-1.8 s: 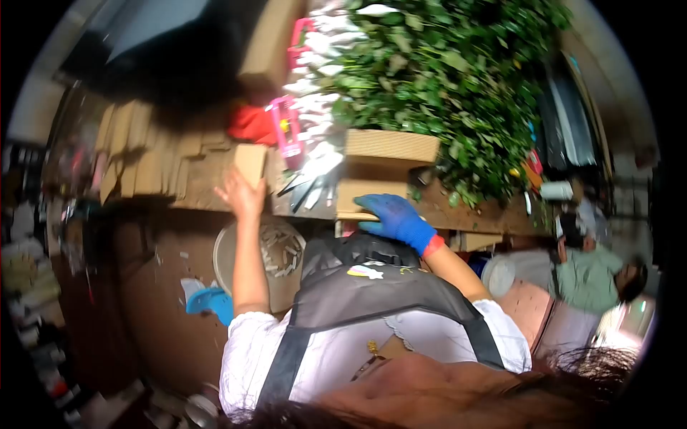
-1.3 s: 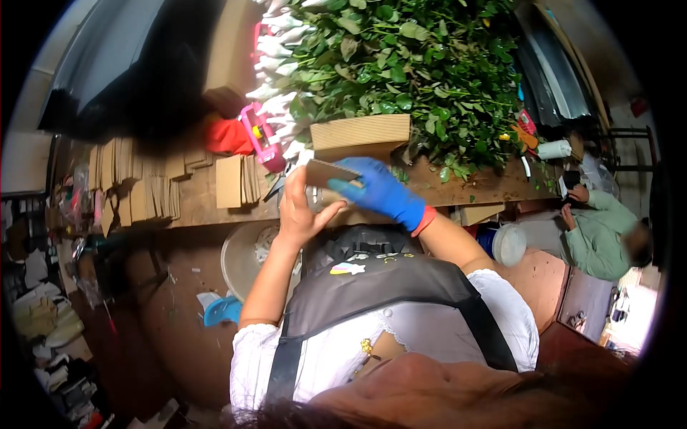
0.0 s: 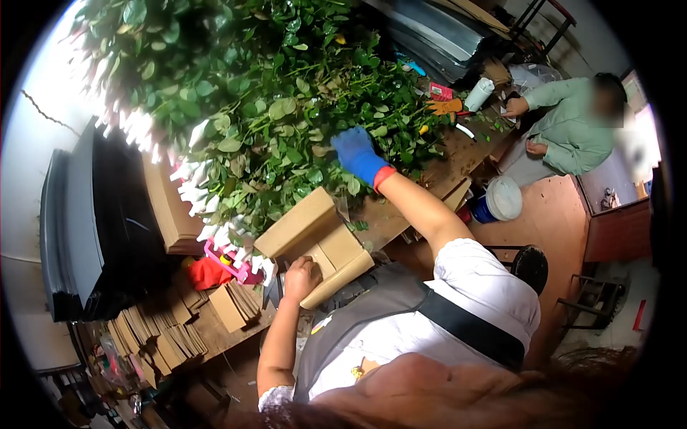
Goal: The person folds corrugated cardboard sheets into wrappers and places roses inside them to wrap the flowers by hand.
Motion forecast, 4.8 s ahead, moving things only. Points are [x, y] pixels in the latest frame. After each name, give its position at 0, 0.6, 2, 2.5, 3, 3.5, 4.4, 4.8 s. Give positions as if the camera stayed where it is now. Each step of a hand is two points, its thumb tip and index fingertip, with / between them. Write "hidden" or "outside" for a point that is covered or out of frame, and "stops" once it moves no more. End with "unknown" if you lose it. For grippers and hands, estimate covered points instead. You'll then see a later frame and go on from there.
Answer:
long-stemmed rose: [295, 166] [316, 155] [365, 233] [363, 237] [364, 236] [364, 236] hidden hidden
long-stemmed rose: hidden hidden [296, 133] [319, 175] [363, 221] [359, 223] hidden hidden
long-stemmed rose: hidden hidden hidden hidden hidden [302, 166] [361, 223] [361, 223]
small bunch of long-stemmed roses: hidden hidden hidden hidden hidden hidden [268, 141] [237, 131]
left hand: [317, 274]/[314, 265] [316, 270]/[315, 264] [325, 276]/[321, 268] [324, 277]/[319, 266] [323, 274]/[317, 260] [319, 268]/[314, 265] [316, 263]/[312, 251] [314, 262]/[313, 250]
right hand: [339, 148]/[337, 142] [382, 130]/[361, 114] [332, 122]/[331, 111] [371, 133]/[365, 126] [370, 191]/[362, 182] [332, 152]/[319, 143] [297, 141]/[291, 128] [276, 116]/[265, 108]

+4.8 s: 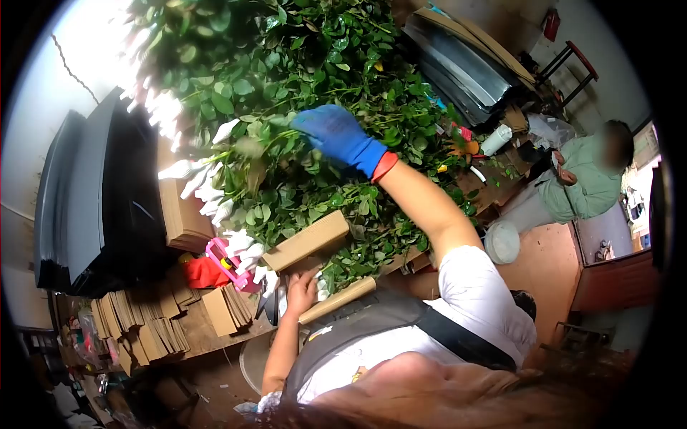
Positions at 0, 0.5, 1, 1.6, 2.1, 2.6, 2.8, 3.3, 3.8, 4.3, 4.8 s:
small bunch of long-stemmed roses: [268, 139] [341, 264] [352, 249] [366, 242] [368, 240] [368, 240] [369, 239] stops
white mesh bud sleeves: hidden hidden hidden hidden hidden hidden [312, 285] [310, 285] [281, 305] [290, 288] [282, 295]
left hand: [316, 281]/[317, 270] [314, 281]/[313, 276] [315, 279]/[294, 264] [311, 275]/[307, 272] [300, 277]/[300, 265] [296, 272]/[295, 266] [295, 274]/[298, 274] [305, 288]/[300, 295] [285, 297]/[287, 303] [299, 279]/[303, 282] [285, 286]/[292, 293]
right hand: [310, 133]/[301, 122] [382, 239]/[360, 234] [377, 237]/[368, 225] [321, 270]/[321, 260] [328, 266]/[320, 253] [322, 263]/[312, 249] [320, 260]/[312, 244] [318, 261]/[311, 242] [322, 268]/[312, 249] stops

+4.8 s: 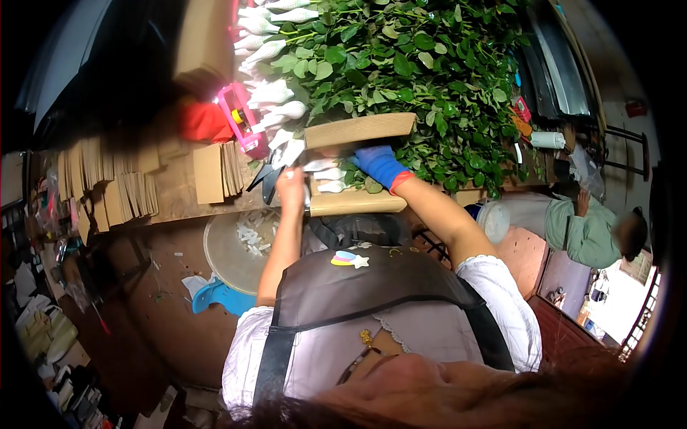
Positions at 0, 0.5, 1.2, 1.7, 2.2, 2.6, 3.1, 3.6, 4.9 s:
white mesh bud sleeves: [293, 173] [320, 174] [316, 182] [277, 235] hidden hidden hidden hidden hidden
left hand: [300, 163]/[305, 174] [332, 175]/[323, 175] [329, 185]/[320, 189] [262, 206]/[267, 215] [314, 180]/[307, 170] [338, 169]/[338, 160] [344, 165]/[338, 156] [332, 173]/[324, 162] [306, 194]/[300, 171]
right hand: [348, 159]/[348, 132] [351, 174]/[348, 140] [353, 187]/[356, 180] [349, 184]/[351, 176] [343, 165]/[346, 156] [348, 165]/[348, 156] [349, 165]/[348, 156] [354, 174]/[350, 162] [478, 125]/[473, 112]

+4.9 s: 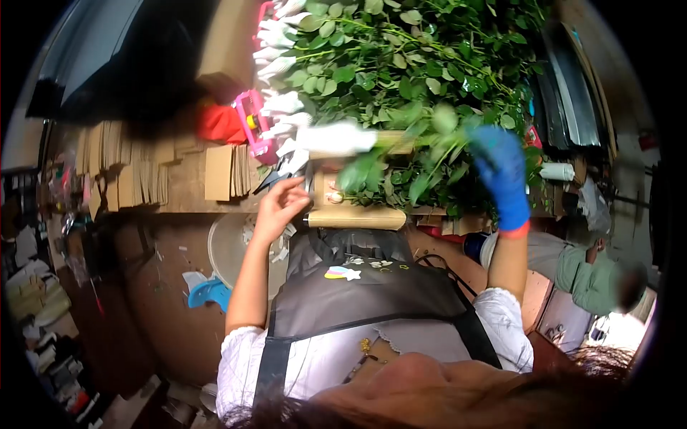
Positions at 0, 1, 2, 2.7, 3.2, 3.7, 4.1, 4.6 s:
long-stemmed rose: [424, 139] [403, 174] stops
left hand: [305, 202]/[302, 180] [313, 176]/[311, 176] [332, 206]/[318, 168] [332, 193]/[323, 171] [334, 182]/[330, 177] [334, 184]/[326, 177] [333, 184]/[327, 169] [335, 174]/[333, 165]
right hand: [474, 147]/[468, 132] [359, 180]/[363, 173] [345, 191]/[353, 183] [348, 182]/[348, 174] [347, 183]/[349, 173] [338, 172]/[341, 157] [340, 179]/[341, 166] [346, 174]/[349, 168]

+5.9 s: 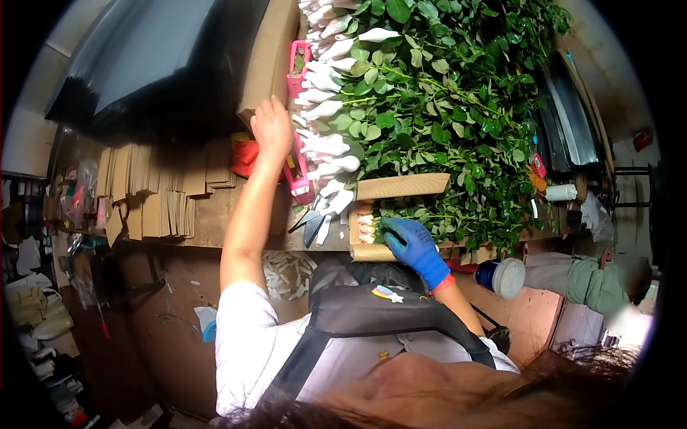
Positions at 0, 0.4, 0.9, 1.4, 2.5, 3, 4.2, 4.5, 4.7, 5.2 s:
large corrugated cardboard sheet: [269, 56] [270, 56] [286, 87] [397, 149] [402, 153] [413, 247] [401, 138] [403, 136] [401, 138] [393, 147]
small cardboard rectangle: [256, 210] [256, 210] [256, 210] [256, 210] [256, 210] [256, 210] [251, 216] [261, 230] [350, 227] [376, 223]
left hand: [280, 110]/[274, 98] [284, 104]/[267, 99] [235, 107]/[227, 111] [350, 231]/[320, 218] [355, 234]/[348, 239] [384, 223]/[391, 208] [384, 229]/[388, 207] [381, 231]/[386, 211] [384, 231]/[390, 211] [357, 229]/[357, 212]
right hand: [389, 236]/[385, 221] [388, 237]/[385, 221] [388, 242]/[383, 221] [436, 218]/[431, 213] [391, 240]/[383, 237] [396, 241]/[392, 235] [262, 213]/[253, 208] [284, 223]/[272, 218] [357, 235]/[351, 226] [382, 221]/[392, 232]

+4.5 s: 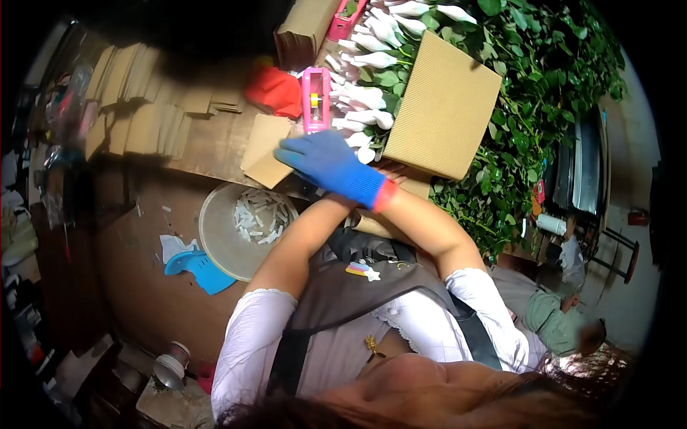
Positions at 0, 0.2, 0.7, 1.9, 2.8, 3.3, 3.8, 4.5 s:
large corrugated cardboard sheet: [440, 116] [438, 117] [421, 120] [420, 115] stops
small cardboard rectangle: [270, 166] [369, 188] [386, 191] [418, 198] [418, 198] [418, 198] hidden hidden
long-stemmed rose: hidden hidden hidden [533, 163] [438, 229] [442, 230] [439, 230] [428, 224]
long-stemmed rose: hidden hidden hidden hidden [535, 79] [542, 132] [524, 197] [449, 217]
left hand: [388, 201]/[398, 182] [392, 201]/[404, 183] [363, 190]/[367, 174] [382, 196]/[388, 191] [383, 213]/[388, 204] [381, 212]/[386, 202] [380, 212]/[393, 193] [382, 211]/[395, 171]
right hand: [298, 165]/[286, 156] [374, 199]/[368, 187] [391, 190]/[397, 204] [538, 222]/[541, 210] [537, 92]/[545, 81] [554, 166]/[558, 156] [531, 218]/[538, 209] [460, 219]/[461, 216]

